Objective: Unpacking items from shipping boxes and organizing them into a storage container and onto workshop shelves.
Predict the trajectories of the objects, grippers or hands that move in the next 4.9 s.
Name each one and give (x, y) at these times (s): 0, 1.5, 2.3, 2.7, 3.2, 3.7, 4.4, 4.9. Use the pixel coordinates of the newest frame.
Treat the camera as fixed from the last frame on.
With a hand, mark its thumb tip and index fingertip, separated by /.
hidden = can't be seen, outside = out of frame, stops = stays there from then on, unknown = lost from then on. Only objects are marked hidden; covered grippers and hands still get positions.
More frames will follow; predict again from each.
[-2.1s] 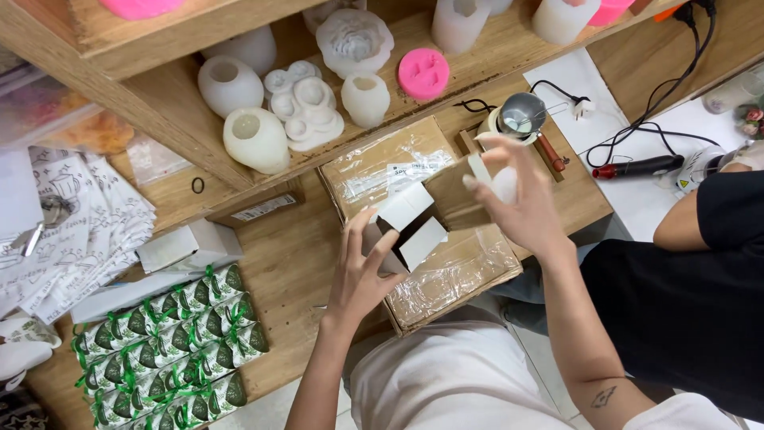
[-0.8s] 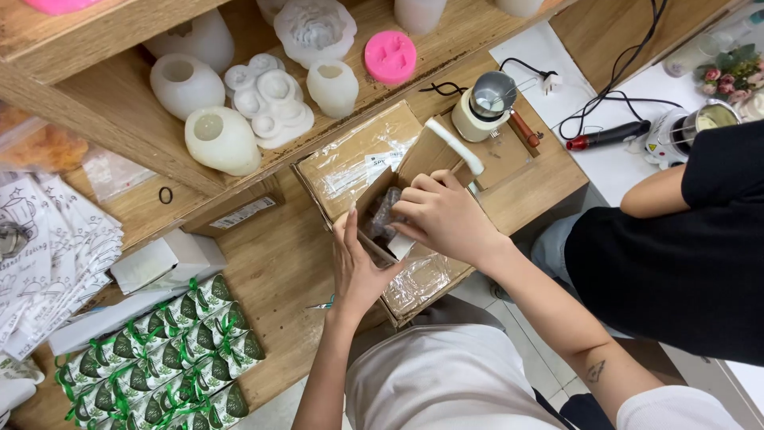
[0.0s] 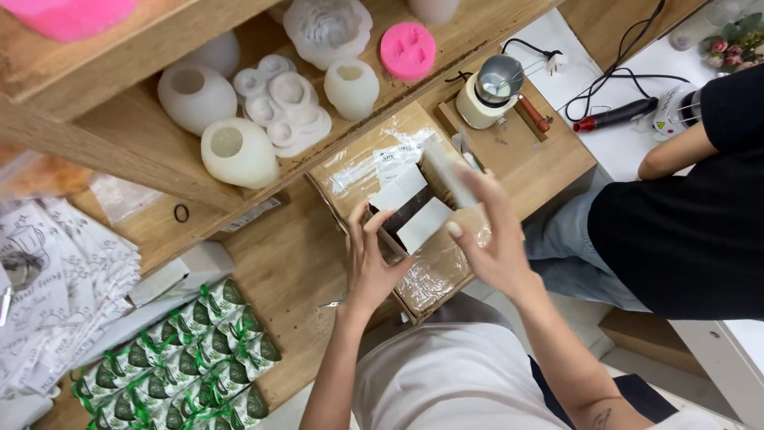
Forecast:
small white cardboard box: (408, 215) (409, 212) (309, 254) (212, 205) hidden hidden hidden hidden
left hand: (413, 254)/(387, 209) (407, 256)/(364, 205) (363, 345)/(307, 326) (342, 385)/(309, 367) (313, 406)/(286, 391) (309, 406)/(287, 390) (363, 327)/(353, 307) (407, 239)/(393, 258)
right hand: (451, 223)/(477, 167) (409, 264)/(393, 220) (356, 279)/(301, 211) (217, 204)/(214, 171) (203, 107)/(177, 114) (199, 161)/(182, 152) (433, 193)/(427, 165) (435, 253)/(433, 209)

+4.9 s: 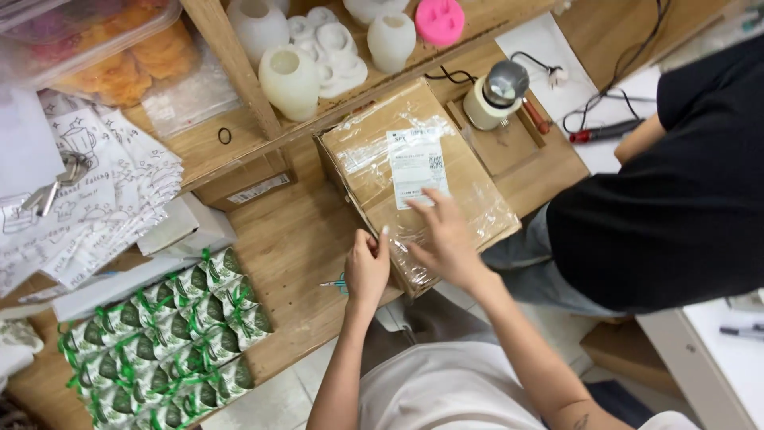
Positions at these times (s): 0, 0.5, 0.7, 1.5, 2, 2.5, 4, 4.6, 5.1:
small teal scissors: (337, 284) (337, 284) (330, 287) (311, 302) (319, 286) (317, 291) (562, 224) (511, 196) (485, 239)
large cardboard shipping box: (418, 185) (418, 185) (418, 185) (418, 185) (418, 185) (418, 185) (418, 185) (414, 188) (397, 254)
left hand: (389, 232)/(373, 249) (352, 264)/(345, 267) (370, 286)/(339, 274) (333, 290)/(317, 272) (331, 290)/(308, 289) (326, 297)/(304, 294) (377, 198)/(349, 201) (352, 209)/(351, 217) (328, 289)/(326, 294)
right hand: (412, 244)/(414, 200) (468, 189)/(474, 155) (496, 164)/(494, 152) (474, 209)/(472, 200) (472, 214)/(468, 205) (493, 195)/(488, 187) (551, 207)/(548, 192) (495, 191)/(492, 184) (472, 241)/(465, 233)

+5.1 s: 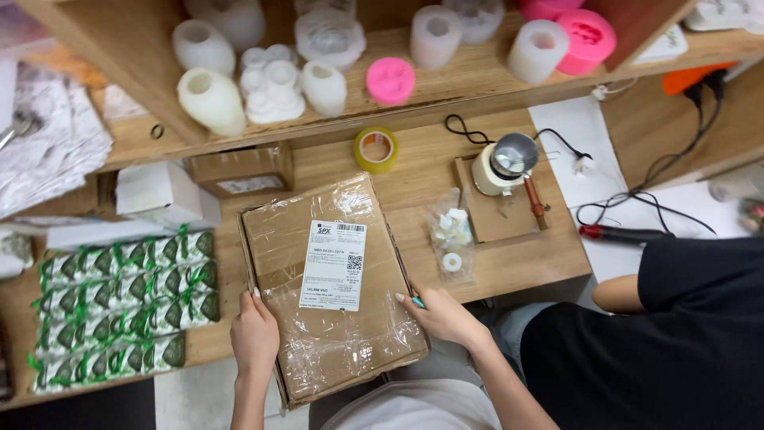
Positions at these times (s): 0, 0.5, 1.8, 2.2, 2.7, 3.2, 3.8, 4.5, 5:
small teal scissors: (418, 301) (392, 307) outside (215, 426) (200, 414) (425, 410) hidden hidden (473, 285)
large cardboard shipping box: (334, 287) (302, 300) (245, 330) (243, 325) (229, 334) (206, 369) (288, 302) (282, 302) (294, 309)
left hand: (257, 297)/(258, 301) (226, 306)/(223, 298) (224, 294)/(227, 278) (213, 298)/(212, 279) (217, 299)/(224, 278) (203, 313)/(207, 289) (201, 310)/(210, 287) (365, 306)/(343, 276) (519, 373)/(533, 330)
right hand: (399, 297)/(403, 288) (374, 304)/(376, 289) outside/(215, 419) (219, 411)/(239, 390) outside/(184, 399) (406, 397)/(383, 346) (458, 318)/(454, 306) (445, 300)/(437, 294) (453, 280)/(453, 257)

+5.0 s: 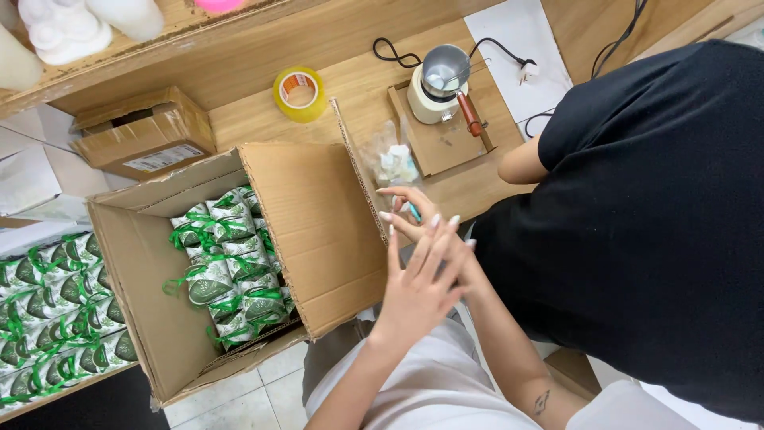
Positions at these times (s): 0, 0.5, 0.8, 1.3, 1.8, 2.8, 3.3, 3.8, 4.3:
small teal scissors: (413, 211) (441, 170) (439, 160) (430, 152) (429, 150) hidden hidden hidden hidden
left hand: (462, 289)/(468, 243) (414, 274)/(412, 254) (452, 269)/(447, 243) (460, 272)/(444, 259) (438, 280)/(423, 264) (428, 297)/(410, 253) (327, 317)/(295, 292) (169, 357)/(142, 350) (83, 415)/(55, 410)
right hand: (391, 210)/(389, 186) (440, 175)/(442, 163) (443, 169)/(449, 152) (435, 171)/(433, 152) (433, 174)/(433, 162) (458, 182)/(460, 167) (440, 190)/(466, 159) (344, 218)/(349, 189) (234, 217)/(224, 210)

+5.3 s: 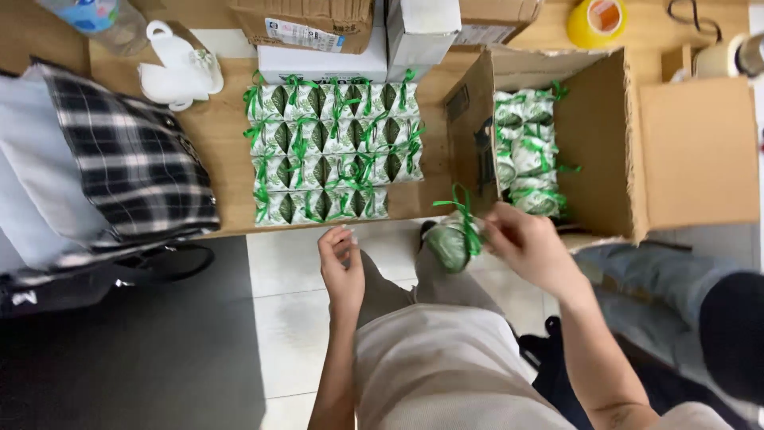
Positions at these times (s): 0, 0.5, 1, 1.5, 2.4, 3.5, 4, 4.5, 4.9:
green and white favor box with ribbon: (454, 240) (402, 202) (410, 203) stops
black plaid bag: (95, 179) (95, 179) (95, 179) (113, 161) (100, 195) stops
unfolded white favor box: (179, 72) (179, 72) (179, 72) (179, 72) (179, 72) (165, 57) (168, 53) stops
left hand: (353, 244)/(340, 231) (301, 263)/(297, 249) (77, 290)/(86, 281) outside (230, 151)/(244, 150) (195, 64)/(208, 61) (198, 47)/(219, 48) (189, 69)/(224, 79) (279, 185)/(291, 188)
right hand: (491, 227)/(491, 227) (413, 201)/(419, 204) (265, 215)/(265, 181) (124, 241)/(139, 195) (235, 262)/(237, 234) (386, 272)/(382, 263) (407, 297)/(404, 288) (446, 292)/(438, 276) (574, 173)/(571, 161)

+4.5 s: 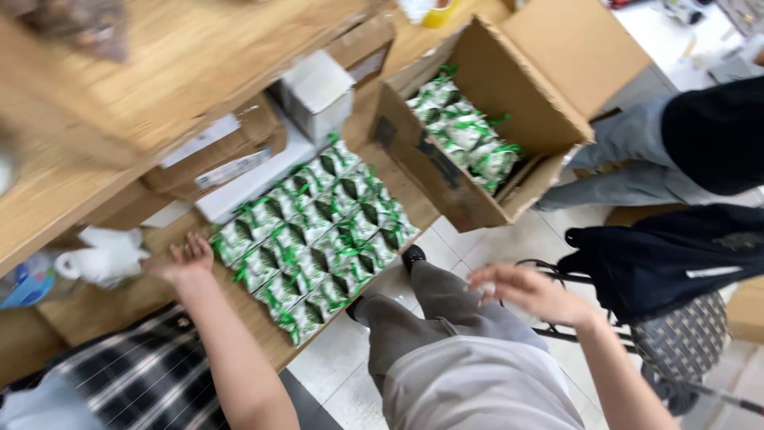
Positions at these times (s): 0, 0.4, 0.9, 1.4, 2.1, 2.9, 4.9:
green and white favor box with ribbon: hidden hidden (517, 108) (423, 218) (139, 316) (154, 308) (505, 128)
left hand: (135, 260)/(169, 245) (289, 299)/(300, 293) (358, 333)/(356, 327) (321, 338)/(318, 335) (269, 370)/(275, 365) (270, 375)/(277, 368) (667, 191)/(656, 207)
right hand: (491, 282)/(474, 274) (507, 118)/(498, 111) (503, 111)/(511, 108) (444, 151)/(451, 146) (188, 269)/(198, 268) (197, 267)/(205, 256) (520, 138)/(523, 136)

